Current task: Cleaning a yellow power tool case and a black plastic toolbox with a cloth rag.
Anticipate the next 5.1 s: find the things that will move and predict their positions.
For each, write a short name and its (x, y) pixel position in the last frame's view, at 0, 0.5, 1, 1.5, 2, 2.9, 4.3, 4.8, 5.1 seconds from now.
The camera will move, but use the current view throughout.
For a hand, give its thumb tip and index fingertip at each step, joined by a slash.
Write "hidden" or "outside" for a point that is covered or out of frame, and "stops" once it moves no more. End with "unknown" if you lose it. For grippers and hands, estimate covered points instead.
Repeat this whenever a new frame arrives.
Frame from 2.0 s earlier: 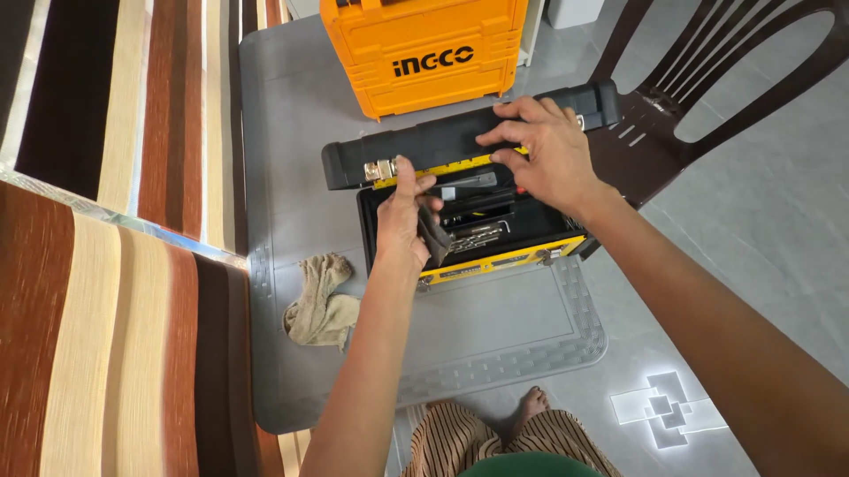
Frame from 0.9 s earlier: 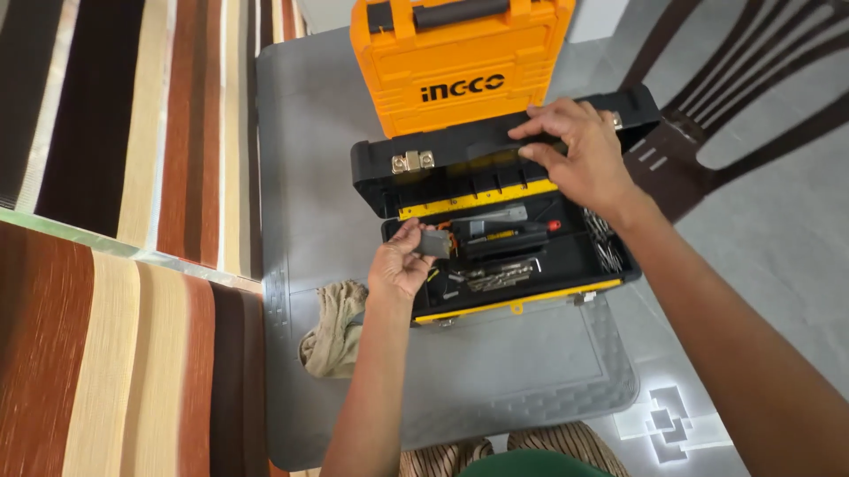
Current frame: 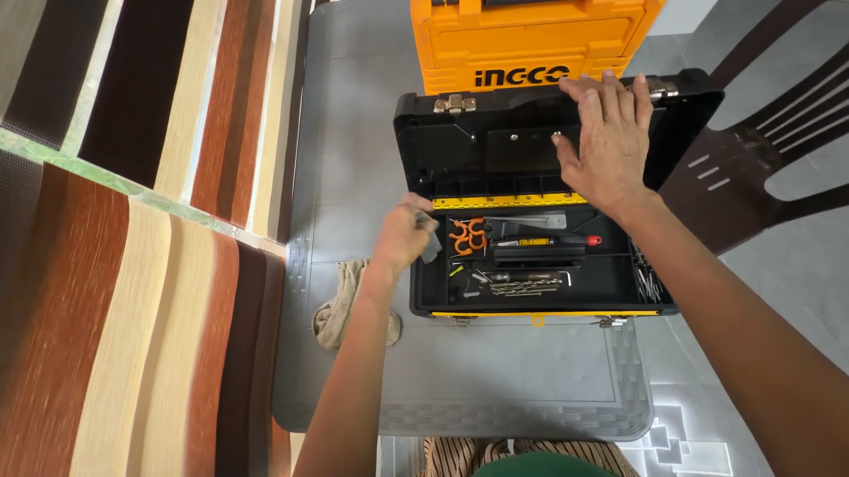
black and yellow plastic toolbox: (547, 205) (536, 202) (535, 197) (534, 195) (539, 194) (544, 191) (611, 238) (594, 238) (595, 235)
left hand: (433, 221)/(430, 208) (427, 234)/(437, 214) (440, 222)/(440, 228) (432, 213)/(445, 208) (431, 228)/(451, 178) (436, 231)/(445, 206) (575, 292)/(582, 226) (589, 248)/(564, 200) (589, 228)/(575, 184)
right hand: (559, 138)/(571, 89) (550, 139)/(565, 84) (548, 134)/(564, 80) (550, 136)/(566, 82) (554, 136)/(569, 75) (564, 138)/(582, 81) (624, 304)/(626, 297) (608, 236)/(615, 205) (598, 232)/(607, 184)

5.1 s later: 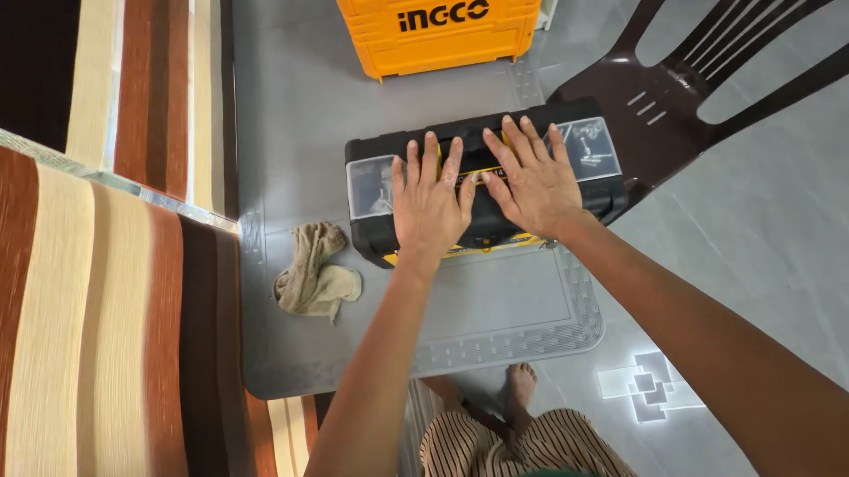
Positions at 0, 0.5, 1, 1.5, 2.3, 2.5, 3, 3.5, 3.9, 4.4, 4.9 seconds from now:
black and yellow plastic toolbox: (483, 183) (486, 180) (476, 189) (460, 192) stops
left hand: (473, 178)/(455, 139) (471, 173)/(458, 137) (519, 192)/(499, 153) (571, 212)/(550, 151) (570, 208)/(550, 150) (571, 208)/(550, 150) (571, 210)/(551, 151) (554, 236)/(558, 153) stops
right hand: (486, 180)/(487, 134) (495, 190)/(495, 143) (540, 244)/(542, 247) (544, 255)/(546, 245) (548, 250)/(550, 249) (551, 237)/(548, 242) (551, 232)/(555, 227) (558, 234)/(558, 241) (543, 259)/(554, 263) (541, 260)/(550, 257) (543, 259)/(550, 253)

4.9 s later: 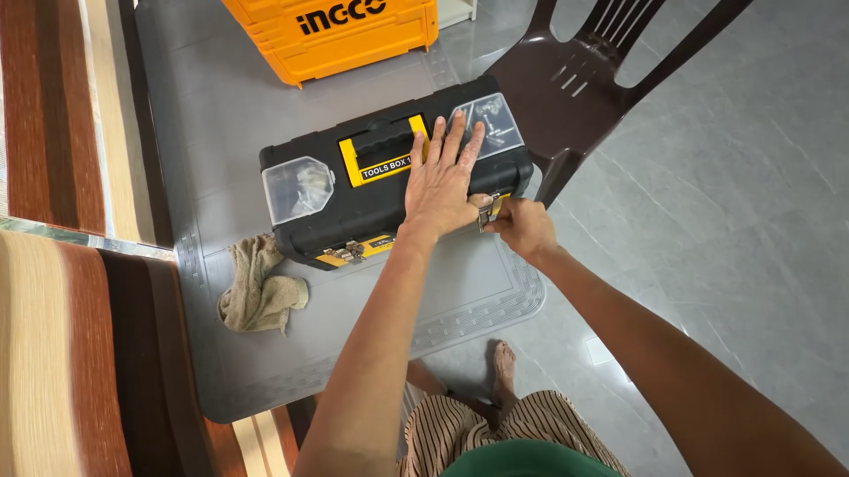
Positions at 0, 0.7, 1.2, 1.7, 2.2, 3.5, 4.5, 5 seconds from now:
black and yellow plastic toolbox: (395, 171) (393, 172) (391, 173) (382, 181) (396, 195) (407, 186) (399, 205) (397, 205)
left hand: (489, 207)/(480, 122) (485, 204)/(473, 121) (482, 195)/(463, 126) (393, 220)/(388, 187) (328, 289)/(319, 252) (381, 281)/(381, 286) (343, 281)/(345, 277) (342, 277)/(337, 274)
right hand: (489, 229)/(495, 222) (482, 218)/(500, 226) (481, 215)/(485, 215) (411, 207)/(410, 201) (327, 243)/(305, 204) (347, 278)/(294, 213) (361, 269)/(300, 222) (357, 274)/(294, 222)

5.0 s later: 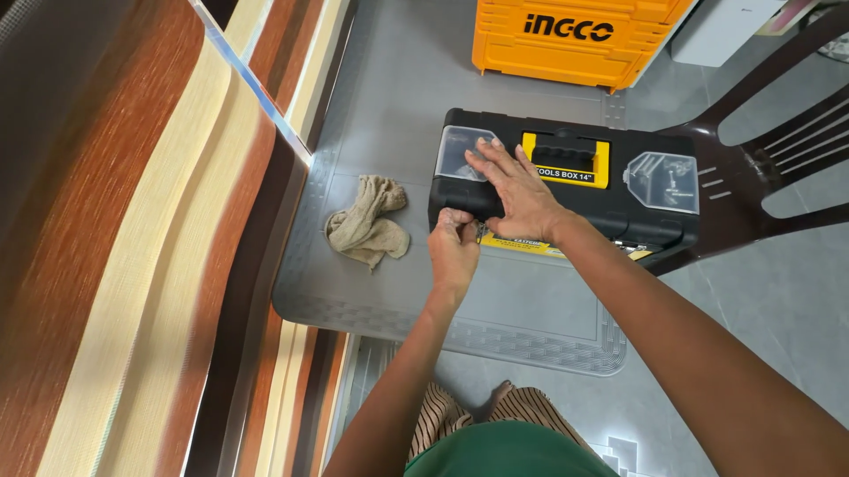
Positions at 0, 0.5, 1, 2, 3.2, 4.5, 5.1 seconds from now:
black and yellow plastic toolbox: (564, 187) (562, 176) (560, 171) (556, 163) (564, 168) (577, 165) (553, 153)
beige cloth rag: (366, 223) (366, 223) (366, 223) (366, 223) (366, 223) (417, 130) (512, 106)
left hand: (471, 223)/(469, 219) (467, 235)/(452, 230) (464, 239)/(460, 246) (461, 231)/(464, 239) (433, 216)/(431, 220) (407, 135)/(391, 112) (534, 129)/(531, 82)
right hand: (488, 227)/(468, 154) (479, 230)/(465, 145) (477, 224)/(462, 142) (477, 223)/(458, 141) (478, 223)/(462, 142) (459, 200)/(477, 134) (663, 144)/(692, 117)

